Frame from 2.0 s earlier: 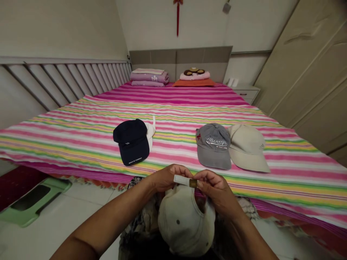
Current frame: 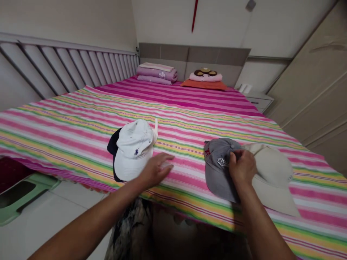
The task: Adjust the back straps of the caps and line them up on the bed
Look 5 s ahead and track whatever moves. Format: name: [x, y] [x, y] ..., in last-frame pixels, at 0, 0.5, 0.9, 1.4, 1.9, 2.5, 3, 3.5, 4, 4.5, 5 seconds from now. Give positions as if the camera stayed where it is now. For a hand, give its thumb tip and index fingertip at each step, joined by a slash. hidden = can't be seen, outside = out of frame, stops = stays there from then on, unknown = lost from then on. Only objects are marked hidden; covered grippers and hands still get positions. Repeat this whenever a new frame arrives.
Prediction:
gray baseball cap with lettering: [222, 166] [226, 163] [218, 239] outside outside outside outside outside outside outside outside
left hand: [172, 165]/[174, 158] [188, 158]/[195, 162] [198, 205]/[199, 194] [213, 234]/[210, 227] [204, 222]/[209, 221] [205, 222]/[208, 222] [200, 220]/[201, 220] [207, 230]/[205, 230] [204, 220]/[199, 216] [200, 220]/[197, 215] [200, 219]/[197, 214]
right hand: [232, 152]/[235, 150] [246, 165]/[249, 163] outside [219, 240]/[214, 228] [220, 237]/[210, 220] [218, 225]/[219, 235] [215, 233]/[207, 231] [215, 237]/[219, 252] [209, 233]/[201, 219] [211, 231]/[204, 219] [208, 228]/[200, 214]

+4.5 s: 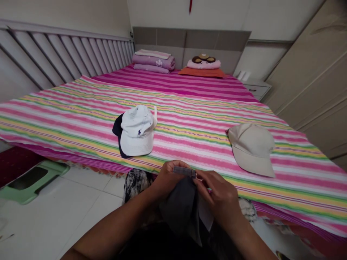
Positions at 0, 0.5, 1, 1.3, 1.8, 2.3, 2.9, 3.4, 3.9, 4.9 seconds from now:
gray baseball cap with lettering: [185, 206] [185, 206] [185, 205] [185, 205] [188, 205] [186, 200] [206, 162] [148, 107] [153, 122] [152, 119]
beige baseball cap: [252, 147] [252, 147] [252, 147] [252, 147] [252, 147] [252, 147] [252, 147] [252, 147] [252, 144] [220, 199]
left hand: [192, 173]/[190, 172] [192, 173]/[190, 172] [191, 172]/[189, 173] [192, 171]/[190, 172] [192, 174]/[192, 175] [190, 170]/[188, 171] [183, 123]/[180, 127] [124, 40]/[123, 59] [155, 125]/[148, 122] [196, 180]/[203, 170]
right hand: [199, 178]/[194, 171] [198, 179]/[192, 171] [198, 176]/[194, 164] [196, 179]/[192, 166] [201, 172]/[197, 172] [194, 180]/[197, 187] [236, 130]/[228, 142] [257, 165]/[257, 171] [259, 164]/[264, 161] [241, 168]/[238, 162]

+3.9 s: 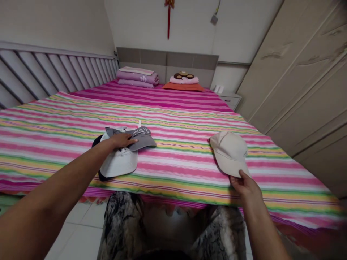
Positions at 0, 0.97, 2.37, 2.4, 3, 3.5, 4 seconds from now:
beige baseball cap: [230, 152] [202, 216] [185, 242] [185, 242] [149, 199] [119, 149] [119, 149]
left hand: [139, 140]/[133, 137] [176, 199]/[184, 187] [173, 200]/[175, 205] [172, 198]/[174, 203] [140, 150]/[141, 152] [119, 107]/[116, 105] [128, 138]/[126, 130]
right hand: [239, 170]/[243, 167] [221, 178]/[219, 172] [199, 188]/[204, 196] [200, 186]/[205, 194] [195, 177]/[185, 175] [176, 187]/[172, 190] [176, 187]/[173, 189]

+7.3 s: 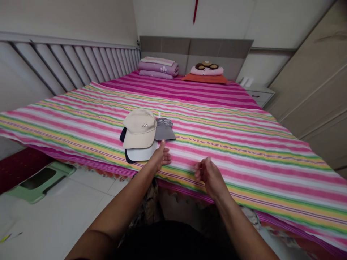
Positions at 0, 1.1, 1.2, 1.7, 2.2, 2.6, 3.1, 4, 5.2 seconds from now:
gray baseball cap with lettering: [164, 130] [193, 156] [193, 163] [200, 191] [211, 198] [209, 202] [214, 214] [199, 203] [183, 215]
left hand: [163, 139]/[168, 150] [168, 152]/[173, 156] [168, 144]/[175, 154] [186, 159]/[192, 157] [186, 159]/[197, 154] [188, 159]/[195, 155] [196, 162]/[197, 164] [188, 155]/[187, 156] [194, 178]/[193, 175]
right hand: [208, 157]/[200, 165] [213, 156]/[213, 151] [212, 163]/[213, 154] [237, 184]/[214, 177] [238, 182]/[233, 173] [244, 184]/[237, 180] [258, 179]/[241, 177] [225, 175]/[217, 168] [201, 177]/[200, 182]

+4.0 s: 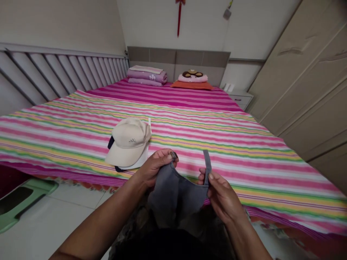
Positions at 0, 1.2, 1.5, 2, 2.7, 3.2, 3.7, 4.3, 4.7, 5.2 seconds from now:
gray baseball cap with lettering: [177, 199] [174, 209] [174, 208] [173, 207] [175, 211] [175, 210] [176, 208] [175, 210] [175, 209] [176, 205]
left hand: [174, 157]/[173, 158] [180, 178]/[180, 176] [179, 177]/[180, 175] [180, 176]/[180, 173] [183, 184]/[183, 179] [179, 181]/[181, 180] [178, 181]/[179, 181] [178, 184]/[179, 183] [179, 182]/[181, 180] [182, 183]/[182, 181]
right hand: [210, 173]/[203, 168] [187, 177]/[187, 183] [188, 175]/[191, 184] [184, 178]/[185, 183] [187, 175]/[187, 181] [186, 177]/[185, 180] [184, 179]/[187, 185] [182, 180]/[184, 187] [183, 179]/[187, 179] [189, 173]/[189, 179]

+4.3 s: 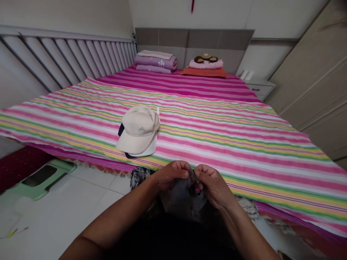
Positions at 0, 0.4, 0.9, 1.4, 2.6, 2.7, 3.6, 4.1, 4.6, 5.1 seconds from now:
left hand: [189, 174]/[190, 173] [190, 172]/[192, 170] [192, 173]/[192, 171] [193, 175]/[195, 175] [195, 178]/[198, 176] [195, 178]/[197, 176] [196, 179]/[198, 178] [191, 176]/[195, 175] [189, 175]/[194, 176] [189, 174]/[192, 176]
right hand: [193, 171]/[195, 178] [194, 170]/[198, 169] [201, 164]/[200, 169] [207, 164]/[202, 167] [202, 172]/[204, 169] [202, 173]/[204, 170] [203, 178]/[208, 178] [203, 173]/[202, 164] [192, 180]/[193, 164] [190, 181]/[189, 167]

